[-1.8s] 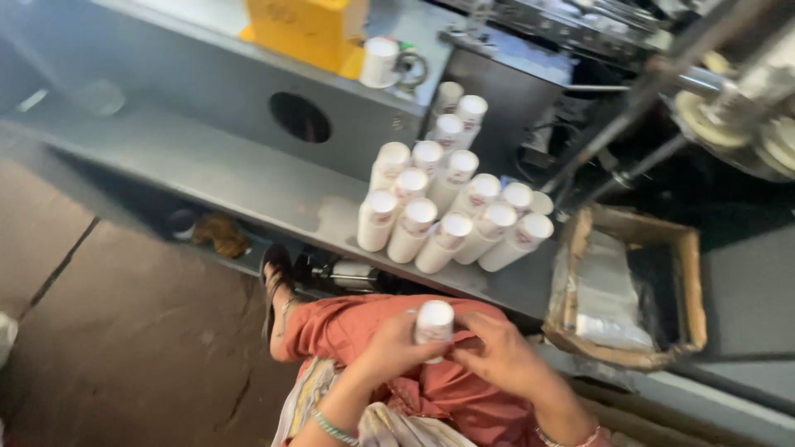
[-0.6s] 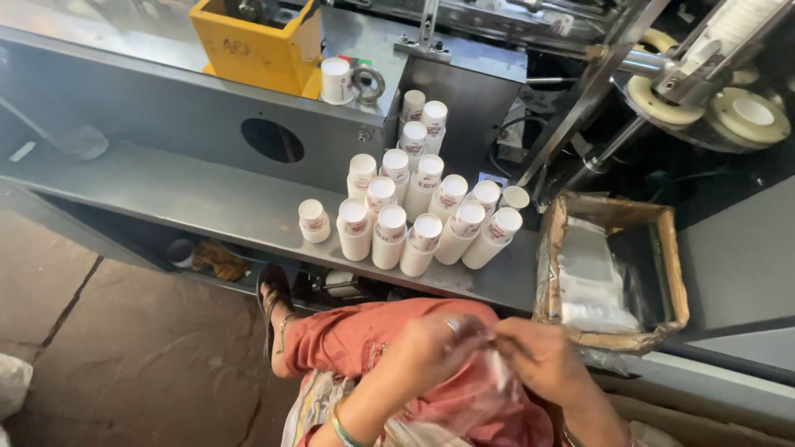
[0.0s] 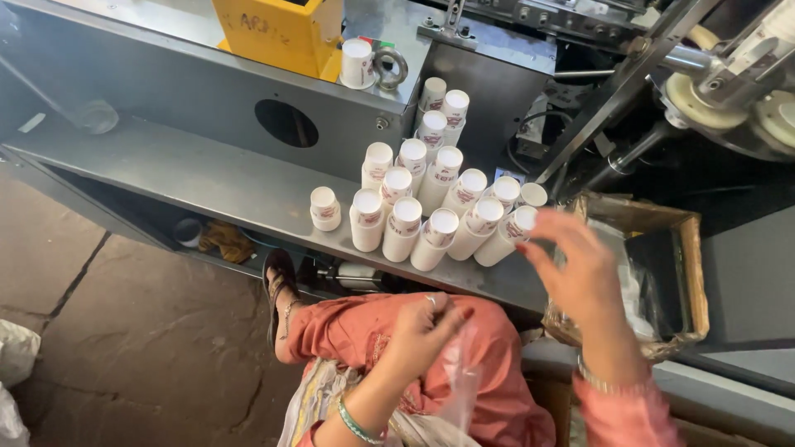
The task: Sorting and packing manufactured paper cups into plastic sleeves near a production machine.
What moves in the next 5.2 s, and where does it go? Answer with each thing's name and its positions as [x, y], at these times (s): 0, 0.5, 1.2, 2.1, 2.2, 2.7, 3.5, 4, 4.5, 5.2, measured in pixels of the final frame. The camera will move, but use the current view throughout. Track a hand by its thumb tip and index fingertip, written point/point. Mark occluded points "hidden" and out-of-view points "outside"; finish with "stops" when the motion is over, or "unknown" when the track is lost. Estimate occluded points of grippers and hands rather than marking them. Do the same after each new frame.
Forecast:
tall stack of paper cups: [506, 237] [464, 256] [466, 257] [467, 266] [461, 282] [468, 396] [667, 439] hidden hidden hidden
clear plastic sleeve: [460, 379] [467, 383] [479, 390] [525, 272] [506, 250] [467, 381] [665, 434] hidden hidden hidden
clear plastic sleeve: hidden hidden hidden hidden hidden hidden hidden hidden [543, 313] [487, 380]
left hand: [467, 315]/[454, 327] [466, 348]/[465, 347] [449, 328]/[453, 331] [442, 257]/[442, 258] [433, 275]/[432, 274] [455, 291]/[458, 282] [462, 316]/[464, 318] [442, 312]/[443, 317] [533, 358]/[533, 326] [457, 316]/[441, 329]
right hand: [522, 246]/[533, 231] [470, 259]/[491, 248] [490, 329]/[478, 334] [498, 247]/[493, 237] [483, 276]/[479, 258] [468, 330]/[465, 324] [634, 382]/[649, 378] [587, 258]/[584, 252] [534, 349]/[531, 345] [483, 224]/[498, 213]

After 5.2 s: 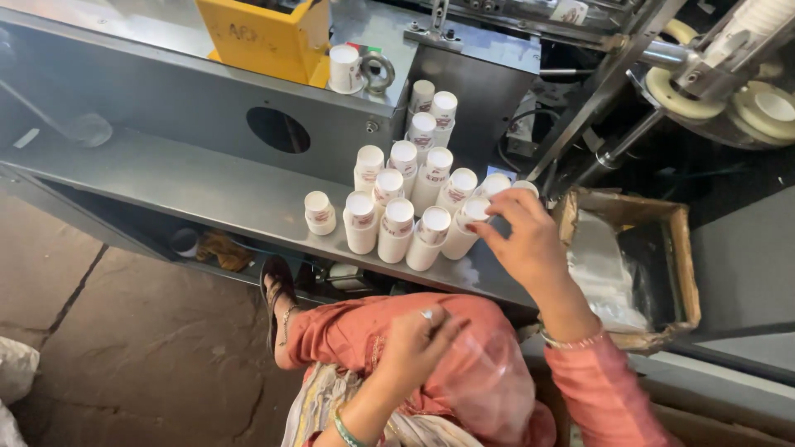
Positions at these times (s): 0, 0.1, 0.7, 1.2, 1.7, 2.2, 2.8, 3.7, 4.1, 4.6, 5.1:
tall stack of paper cups: [466, 228] [464, 227] [460, 249] [460, 249] [460, 249] [456, 329] [478, 392] hidden hidden hidden hidden
tall stack of paper cups: [492, 189] [492, 189] [492, 189] [492, 189] [492, 189] [492, 189] [492, 189] [492, 189] [492, 189] [492, 189] [476, 224]
clear plastic sleeve: [487, 379] [490, 386] [482, 383] [478, 375] [507, 289] [452, 339] [483, 377] hidden hidden hidden hidden
clear plastic sleeve: hidden hidden hidden hidden hidden hidden hidden [592, 262] [593, 251] [499, 352] [484, 410]
left hand: [454, 316]/[439, 329] [459, 332]/[446, 338] [460, 335]/[480, 305] [466, 337]/[456, 351] [461, 265]/[468, 261] [436, 295]/[437, 290] [490, 382]/[491, 340] [457, 327]/[457, 327] [452, 321]/[455, 324] [477, 319]/[478, 316] [471, 351]/[458, 356]
right hand: [477, 223]/[491, 212] [467, 221]/[485, 209] [478, 343]/[470, 318] [475, 336]/[480, 335] [506, 234]/[506, 228] [462, 278]/[463, 275] [523, 301]/[525, 296] [594, 254]/[594, 245] [606, 244]/[606, 237] [525, 362]/[517, 363] [479, 217]/[493, 199]

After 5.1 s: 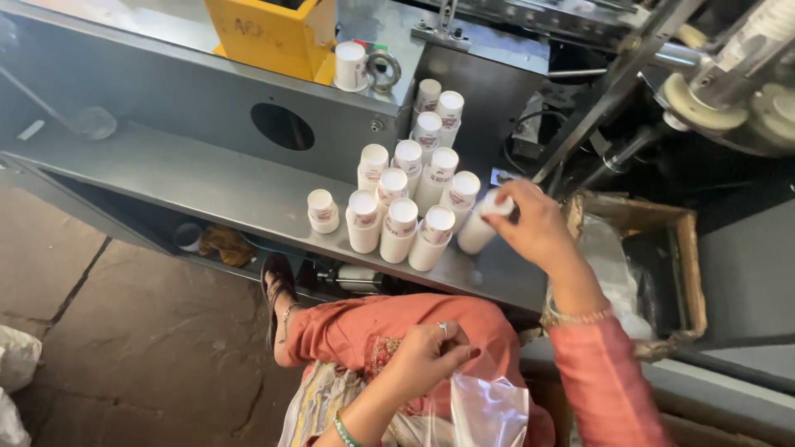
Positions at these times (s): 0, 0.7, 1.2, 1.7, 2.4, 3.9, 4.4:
tall stack of paper cups: [484, 222] [467, 243] [467, 243] [467, 243] [468, 371] hidden hidden
clear plastic sleeve: [488, 410] [483, 366] [480, 380] [512, 282] [468, 365] hidden hidden
clear plastic sleeve: hidden hidden hidden hidden hidden [597, 259] [527, 394]
left hand: [476, 350]/[463, 355] [460, 315]/[466, 297] [479, 343]/[467, 344] [457, 240]/[464, 236] [450, 286]/[454, 280] [447, 309]/[450, 314] [498, 368]/[501, 341]
right hand: [487, 216]/[502, 198] [483, 328]/[486, 329] [483, 320]/[484, 318] [509, 213]/[510, 209] [469, 301]/[467, 298] [601, 259]/[604, 257] [545, 354]/[539, 347]

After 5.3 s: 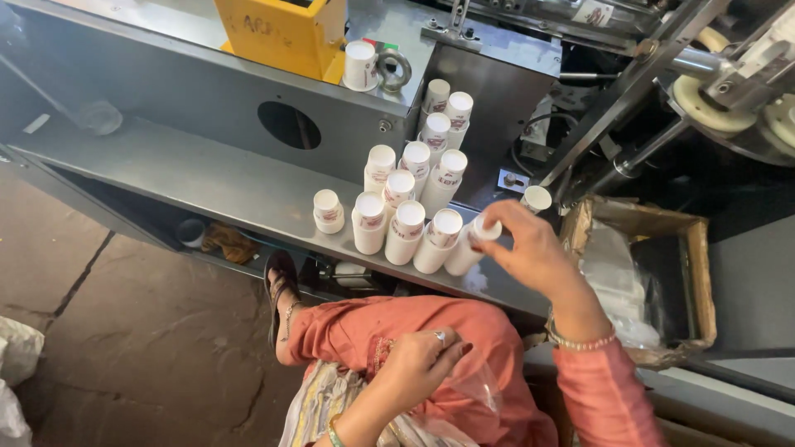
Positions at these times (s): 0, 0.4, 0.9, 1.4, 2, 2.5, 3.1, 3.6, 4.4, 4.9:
tall stack of paper cups: [473, 245] [471, 253] [471, 253] [471, 253] [449, 304] [487, 397] [547, 383] hidden hidden hidden
clear plastic sleeve: [478, 387] [493, 382] [481, 389] [505, 334] [441, 309] [483, 385] [547, 383] hidden hidden hidden
clear plastic sleeve: hidden hidden hidden hidden hidden hidden hidden hidden [556, 319] [463, 369]
left hand: [465, 349]/[455, 354] [471, 342]/[482, 320] [460, 336]/[464, 355] [480, 320]/[479, 316] [441, 289]/[443, 288] [474, 297]/[476, 293] [512, 370]/[514, 356] [477, 334]/[476, 335] [497, 307]/[490, 303] [449, 300]/[443, 317]
right hand: [477, 244]/[487, 221] [482, 341]/[472, 318] [491, 341]/[487, 345] [493, 285]/[495, 282] [478, 280]/[471, 270] [482, 338]/[481, 331] [564, 396]/[576, 381] [606, 258]/[612, 251] [587, 326]/[586, 318] [498, 274]/[497, 276]

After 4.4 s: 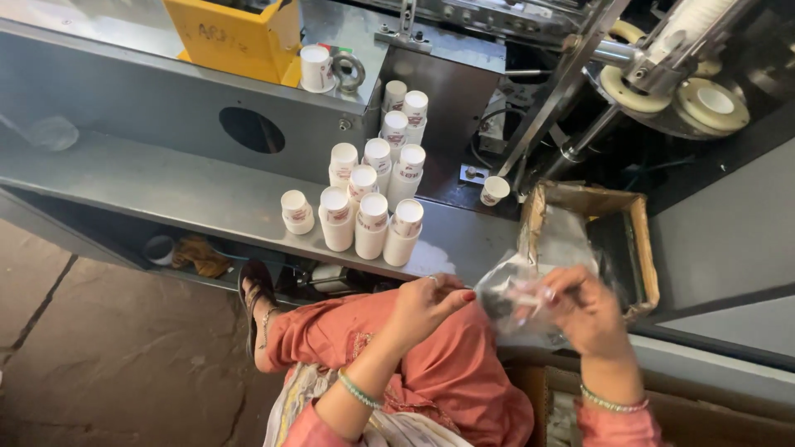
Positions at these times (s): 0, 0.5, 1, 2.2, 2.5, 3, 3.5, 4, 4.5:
tall stack of paper cups: [406, 173] [406, 173] [434, 200] [438, 239] [438, 239] [441, 299] [460, 381] [485, 371] hidden
clear plastic sleeve: [519, 298] [438, 356] [448, 372] [458, 365] [470, 319] [443, 297] [456, 369] [488, 367] hidden
left hand: [467, 294]/[461, 291] [420, 291]/[416, 308] [435, 330]/[426, 339] [451, 328]/[443, 333] [444, 282]/[448, 281] [415, 281]/[416, 282] [435, 287]/[437, 282] [482, 364]/[462, 347] [449, 321]/[450, 325]
right hand: [548, 302]/[546, 295] [461, 259]/[461, 261] [434, 200]/[442, 180] [452, 314]/[454, 313] [470, 261]/[471, 255] [445, 267]/[448, 264] [444, 326]/[442, 320] [499, 377]/[510, 360] [563, 244]/[564, 239]

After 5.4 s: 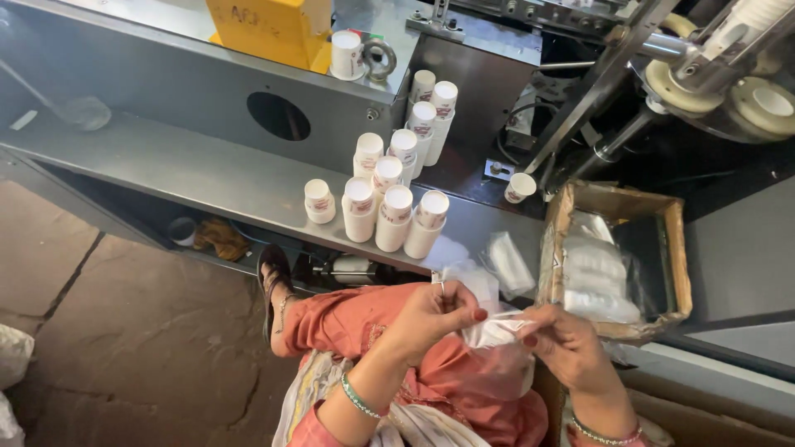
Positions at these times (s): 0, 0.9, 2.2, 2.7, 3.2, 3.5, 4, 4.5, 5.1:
tall stack of paper cups: [426, 225] [426, 225] [426, 225] [426, 225] [437, 259] [426, 339] [482, 403] [664, 422] hidden
clear plastic sleeve: [491, 348] [433, 354] hidden [470, 173] [445, 245] [421, 353] [482, 392] [663, 422] hidden
bunch of clear plastic sleeves: [509, 264] [528, 258] [516, 257] [516, 257] [516, 257] [516, 257] [516, 257] [523, 254] [487, 301]
left hand: [480, 317]/[477, 313] [414, 318]/[413, 326] [466, 333]/[453, 332] [418, 225]/[420, 225] [410, 270]/[409, 271] [429, 277]/[429, 271] [494, 348]/[496, 323] [503, 272]/[504, 263] [465, 327]/[467, 323]
right hand: [533, 339]/[526, 334] [581, 274]/[575, 271] [444, 289]/[447, 290] [443, 192]/[439, 195] [450, 263]/[444, 249] [450, 272]/[451, 272] [502, 352]/[511, 348] [678, 387]/[687, 385] [493, 294]/[496, 303]

